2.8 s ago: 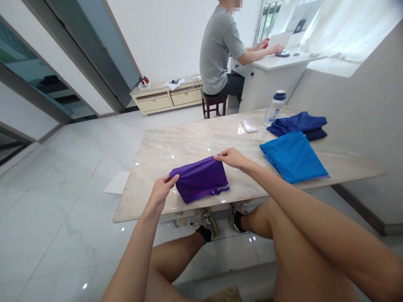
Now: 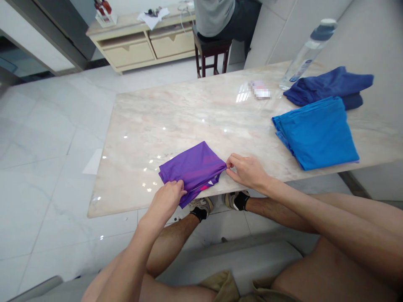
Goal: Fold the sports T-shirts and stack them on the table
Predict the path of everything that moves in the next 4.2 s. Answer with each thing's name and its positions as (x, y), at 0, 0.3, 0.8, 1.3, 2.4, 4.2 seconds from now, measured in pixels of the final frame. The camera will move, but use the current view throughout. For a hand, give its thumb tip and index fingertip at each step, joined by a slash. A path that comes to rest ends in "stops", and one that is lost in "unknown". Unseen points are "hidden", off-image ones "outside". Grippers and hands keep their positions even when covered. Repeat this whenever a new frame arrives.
purple sports T-shirt: (193, 172) (194, 172) (195, 171) (195, 171) (188, 182) (186, 182)
left hand: (184, 191)/(182, 193) (184, 190)/(182, 193) (186, 199)/(187, 196) (189, 188)/(186, 190) (210, 181)/(211, 168) (170, 181)/(167, 169)
right hand: (227, 168)/(227, 168) (229, 164)/(233, 171) (227, 168)/(220, 170) (225, 166)/(222, 168) (221, 178)/(219, 182) unknown

